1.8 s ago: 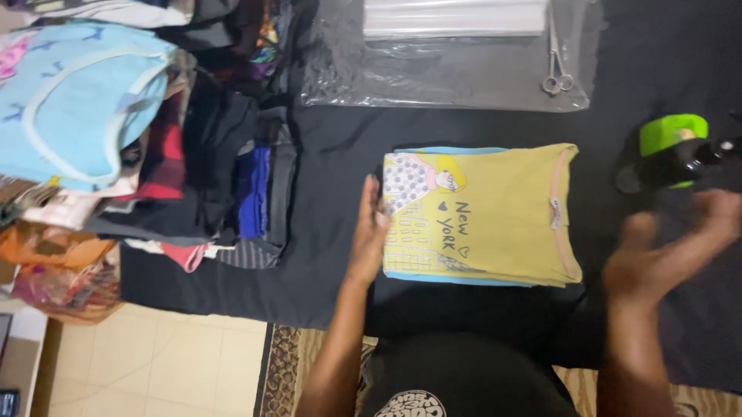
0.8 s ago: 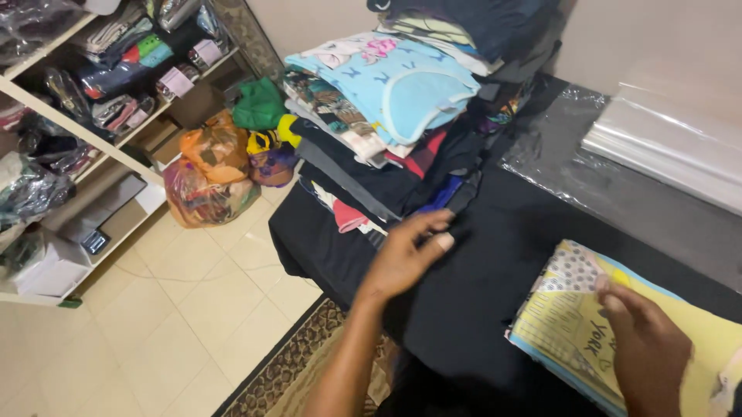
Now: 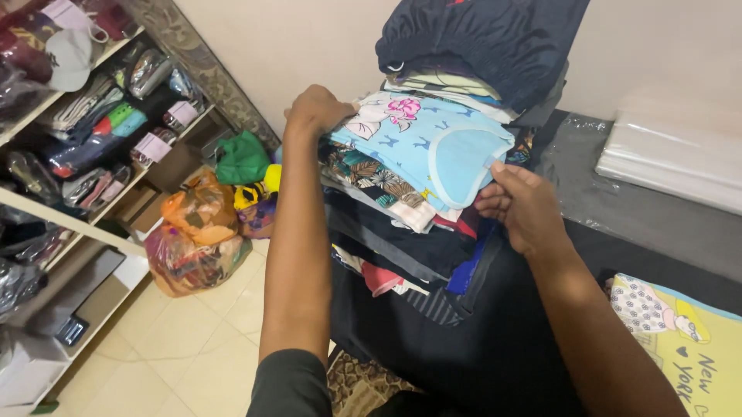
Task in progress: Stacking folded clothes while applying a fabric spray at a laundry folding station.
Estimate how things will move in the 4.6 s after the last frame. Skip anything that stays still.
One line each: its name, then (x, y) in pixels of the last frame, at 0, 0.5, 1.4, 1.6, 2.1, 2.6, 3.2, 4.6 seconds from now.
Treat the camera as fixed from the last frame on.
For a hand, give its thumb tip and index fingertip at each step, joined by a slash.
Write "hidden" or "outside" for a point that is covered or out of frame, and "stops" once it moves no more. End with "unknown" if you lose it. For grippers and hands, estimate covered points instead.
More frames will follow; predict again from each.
light blue cat-print shirt: (423, 141) (424, 142) outside outside (713, 364) (711, 361) outside outside
left hand: (350, 109)/(338, 111) (354, 104)/(357, 69) (739, 177)/outside (659, 290)/(693, 225) (606, 352)/(620, 297) (599, 353)/(612, 296) (670, 339)/(667, 296) outside
right hand: (499, 165)/(496, 172) (501, 166)/(488, 177) outside/(719, 250) outside outside outside (701, 359)/(733, 323) outside

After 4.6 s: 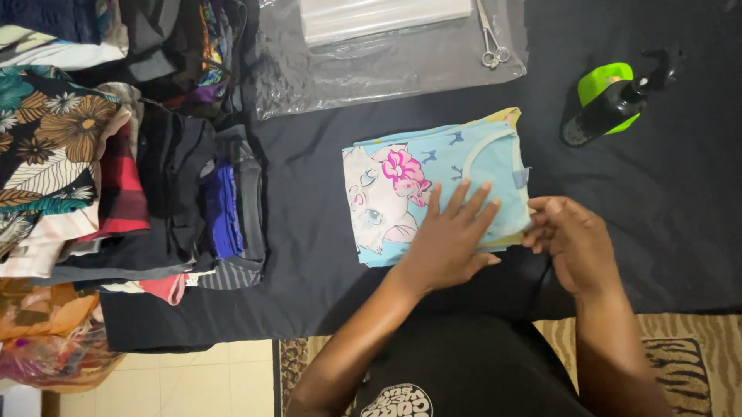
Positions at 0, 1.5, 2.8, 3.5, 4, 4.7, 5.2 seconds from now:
black spray bottle: (609, 110) (609, 110) (618, 116) (455, 253) (525, 250) (585, 215) (631, 94)
left hand: (492, 259)/(493, 201) (378, 183)/(351, 163) (339, 165)/(352, 163) (337, 163)/(353, 166) (341, 171)/(357, 172) (332, 172)/(357, 171) (326, 173)/(351, 173)
right hand: (552, 207)/(532, 204) (439, 205)/(453, 167) (650, 86)/(666, 63) (435, 242)/(431, 240) (511, 214)/(497, 211) (574, 195)/(570, 170) (629, 78)/(656, 46)

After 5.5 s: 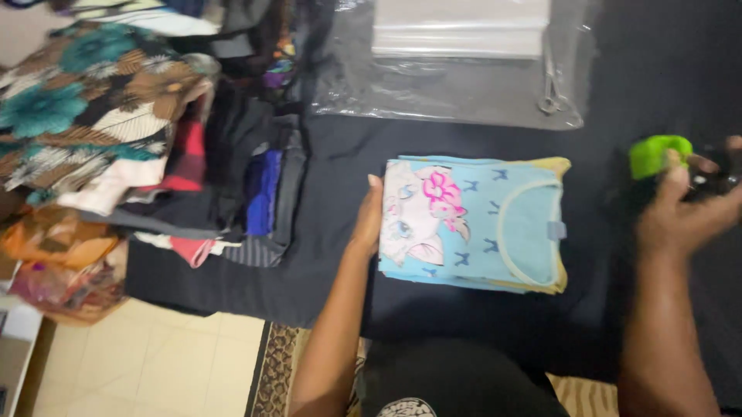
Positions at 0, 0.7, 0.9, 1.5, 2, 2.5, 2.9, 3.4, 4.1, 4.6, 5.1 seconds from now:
dark floral garment: (93, 102) (93, 102) (93, 102) (93, 102) (133, 96) (79, 108) (43, 62) (410, 160) (457, 216) stops
black spray bottle: (701, 180) hidden hidden hidden hidden hidden hidden hidden (614, 187) stops
left hand: (370, 178)/(397, 178) (403, 208)/(384, 175) (391, 213)/(376, 177) outside (56, 79)/(59, 84) (0, 68)/outside outside (329, 155)/(325, 91) (390, 218)/(378, 168) (416, 253)/(395, 190) (398, 275)/(406, 215)
right hand: (683, 166)/(728, 156) (482, 234)/(514, 195) (483, 234)/(511, 194) (275, 148)/(269, 145) (209, 99)/(226, 104) (185, 126)/(206, 114) (224, 118)/(219, 110) (507, 196)/(489, 162) (535, 218)/(526, 199) (531, 187)/(541, 141) (527, 241)/(529, 217)

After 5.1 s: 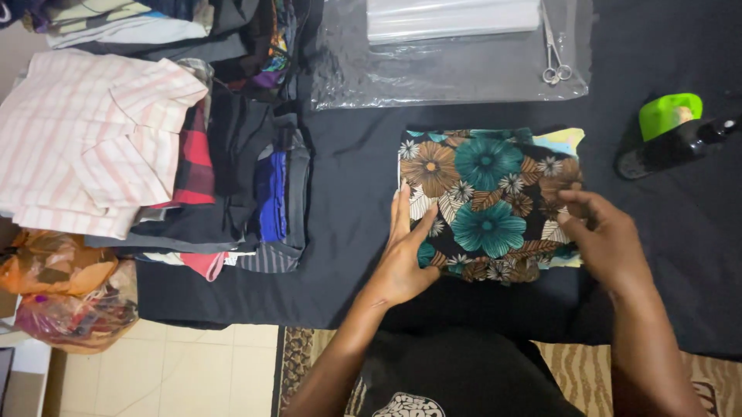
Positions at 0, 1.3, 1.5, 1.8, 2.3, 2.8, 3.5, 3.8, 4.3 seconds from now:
black spray bottle: (672, 148) (672, 148) (672, 148) (672, 148) (672, 148) (672, 148) (672, 148) (672, 148) (632, 229)
left hand: (434, 270)/(437, 208) (469, 187)/(457, 152) (459, 186)/(444, 155) (455, 185)/(432, 157) (461, 229)/(436, 192) (454, 223)/(427, 188) (439, 196)/(412, 168) (413, 197)/(382, 181) (413, 197)/(394, 191)
right hand: (564, 222)/(563, 197) (456, 197)/(458, 174) (467, 184)/(482, 154) (534, 169)/(552, 151) (491, 220)/(508, 183) (533, 215)/(554, 180) (550, 219)/(582, 184) (662, 169)/outside (612, 203)/(605, 178)

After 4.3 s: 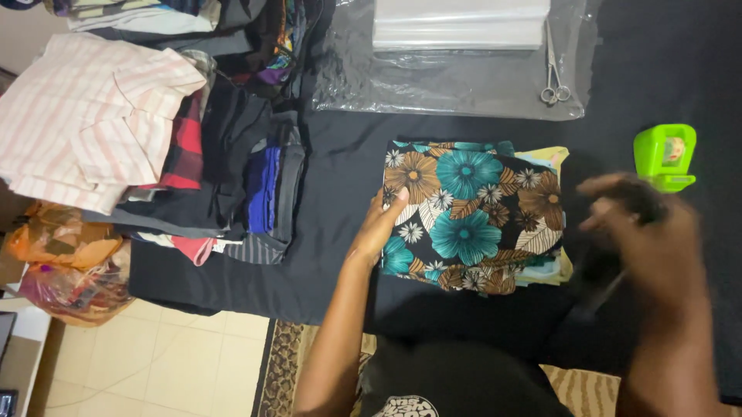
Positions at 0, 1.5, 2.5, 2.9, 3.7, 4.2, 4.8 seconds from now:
black spray bottle: (614, 237) (524, 289) (714, 161) (685, 169) hidden hidden hidden
left hand: (404, 193)/(389, 187) (404, 193)/(392, 188) (400, 199)/(400, 189) (405, 200)/(397, 186) (388, 216)/(376, 201) (108, 178)/(124, 154) (38, 96)/(32, 96)
right hand: (603, 210)/(597, 185) (489, 282)/(489, 284) (709, 146)/(724, 131) (684, 149)/(726, 133) (478, 216)/(489, 181) (337, 183)/(336, 173) (158, 134)/(168, 137)

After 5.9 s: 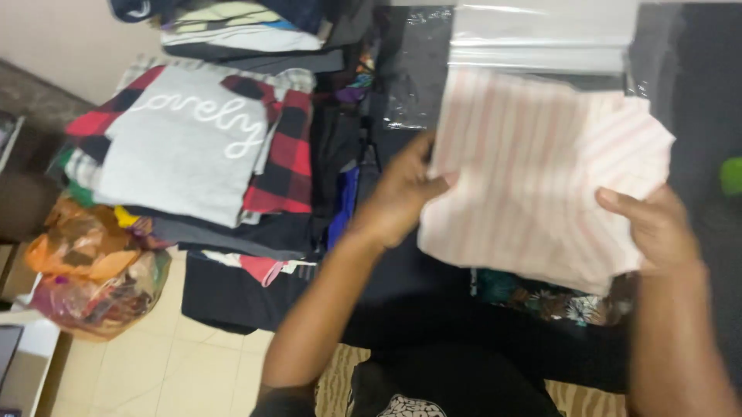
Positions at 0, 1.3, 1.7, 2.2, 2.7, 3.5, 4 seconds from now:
pink striped collared shirt: (539, 180) (592, 228) (592, 228) (592, 228) (592, 228) (592, 228) (562, 225)
stack of folded clothes with yellow shirt: (545, 301) (545, 301) (545, 301) (545, 301) (545, 301) (595, 236) (565, 229)
left hand: (456, 185)/(459, 134) (559, 239)/(554, 194) (572, 236)/(546, 189) (554, 296)/(552, 235) (566, 239)/(544, 186) (504, 222)/(474, 216) (485, 212)/(482, 218)
right hand: (604, 201)/(609, 167) (535, 226)/(548, 189) (628, 210)/(639, 184) (590, 225)/(602, 195) (573, 216)/(568, 193) (692, 246)/(674, 245) (631, 237)/(625, 230)

